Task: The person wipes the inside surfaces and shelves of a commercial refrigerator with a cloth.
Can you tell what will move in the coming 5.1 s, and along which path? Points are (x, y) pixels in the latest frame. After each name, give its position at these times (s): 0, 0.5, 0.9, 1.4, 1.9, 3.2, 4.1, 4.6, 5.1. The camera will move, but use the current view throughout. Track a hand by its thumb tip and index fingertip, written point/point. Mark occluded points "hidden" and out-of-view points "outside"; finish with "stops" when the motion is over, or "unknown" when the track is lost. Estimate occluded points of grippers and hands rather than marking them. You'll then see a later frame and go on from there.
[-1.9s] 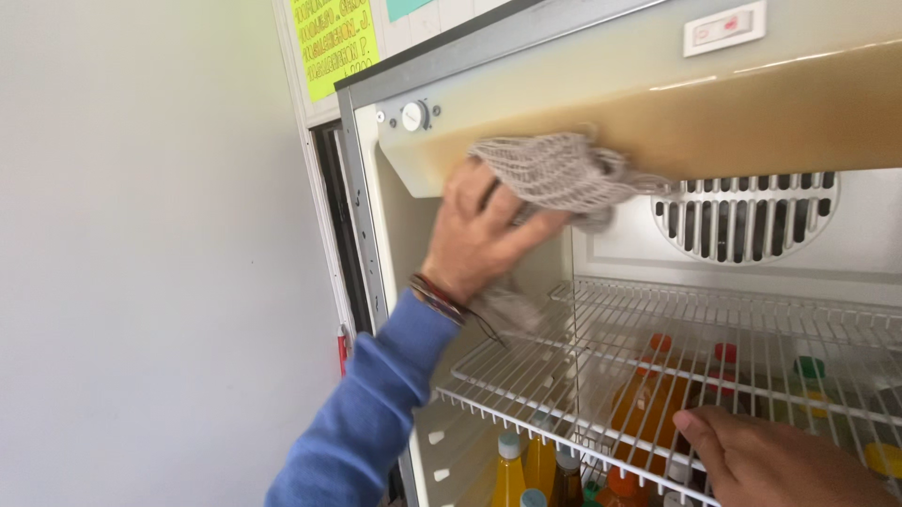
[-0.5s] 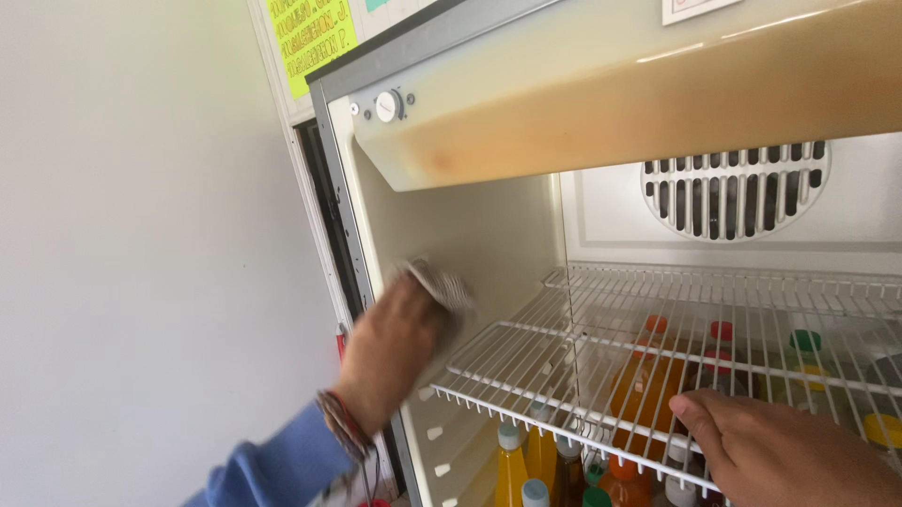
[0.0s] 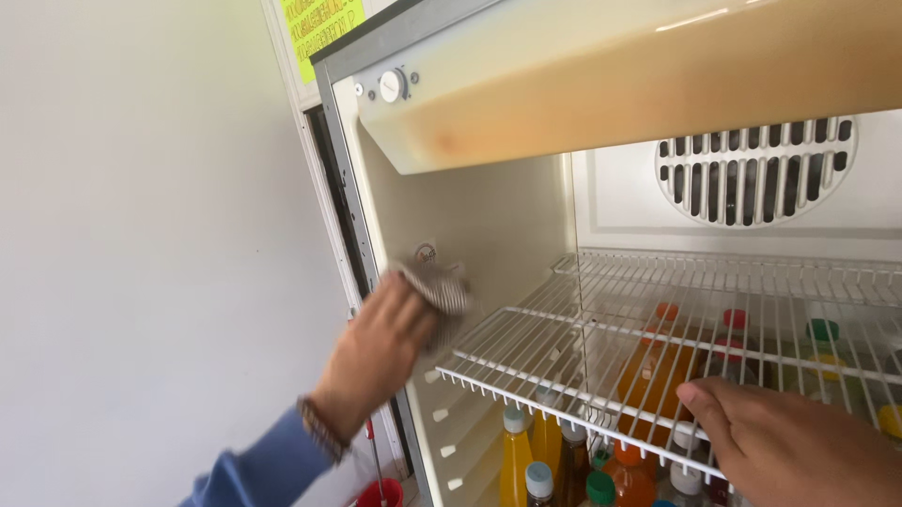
beige mesh cleaning cloth: (434, 293) (431, 267) (470, 204) (456, 291) (488, 213) (387, 190) (474, 392) (428, 336) (561, 381)
left hand: (422, 340)/(445, 300) (422, 292)/(433, 264) (463, 244)/(480, 209) (442, 324)/(463, 296) (487, 250)/(494, 220) (419, 241)/(405, 181) (509, 375)/(532, 384) (403, 276)/(409, 256) (549, 318)/(595, 333)
right hand: (681, 392)/(685, 413) (674, 392)/(677, 417) (681, 395)/(685, 398) (679, 393)/(684, 417) (682, 392)/(687, 419) (683, 389)/(693, 405) (672, 434)/(741, 486) (742, 488)/(717, 438) (517, 440)/(587, 275)

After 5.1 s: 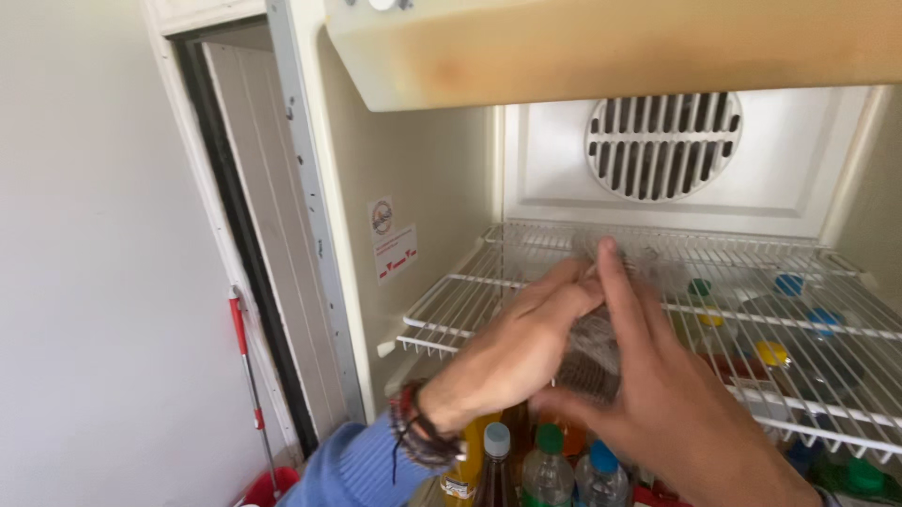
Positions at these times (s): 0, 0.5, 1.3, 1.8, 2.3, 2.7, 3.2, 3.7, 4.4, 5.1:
beige mesh cleaning cloth: (592, 345) (552, 341) (595, 349) (820, 458) outside outside outside outside outside outside
left hand: (591, 282)/(613, 296) (559, 271)/(554, 285) (569, 354)/(546, 364) (570, 358)/(526, 381) (571, 352)/(552, 364) (668, 503)/(667, 454) outside/(741, 481) outside outside outside/(754, 500)
right hand: (532, 409)/(598, 240) (553, 405)/(527, 356) (604, 394)/(585, 363) outside/(783, 401) outside outside outside outside outside outside/(671, 506)

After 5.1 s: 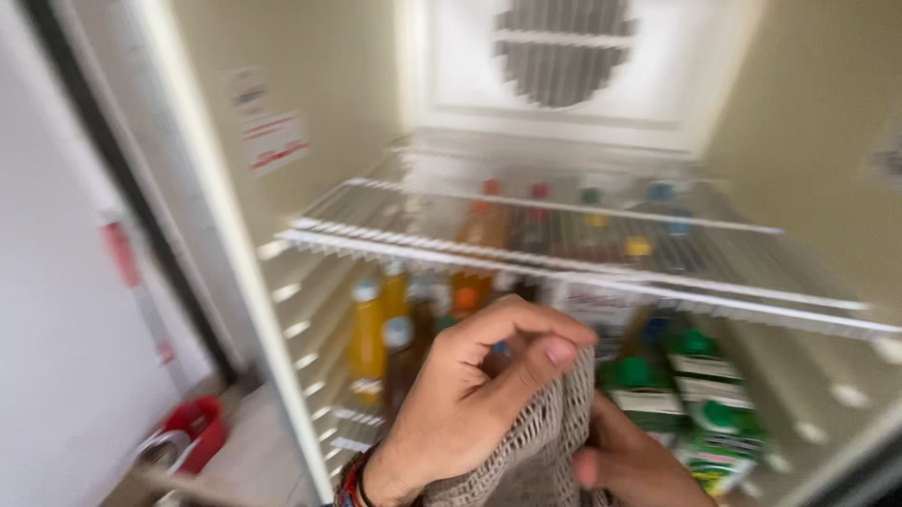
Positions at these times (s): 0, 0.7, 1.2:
beige mesh cleaning cloth: (543, 444) outside outside
left hand: (565, 343)/(587, 337) outside outside
right hand: (579, 451)/(545, 374) outside/(202, 457) outside

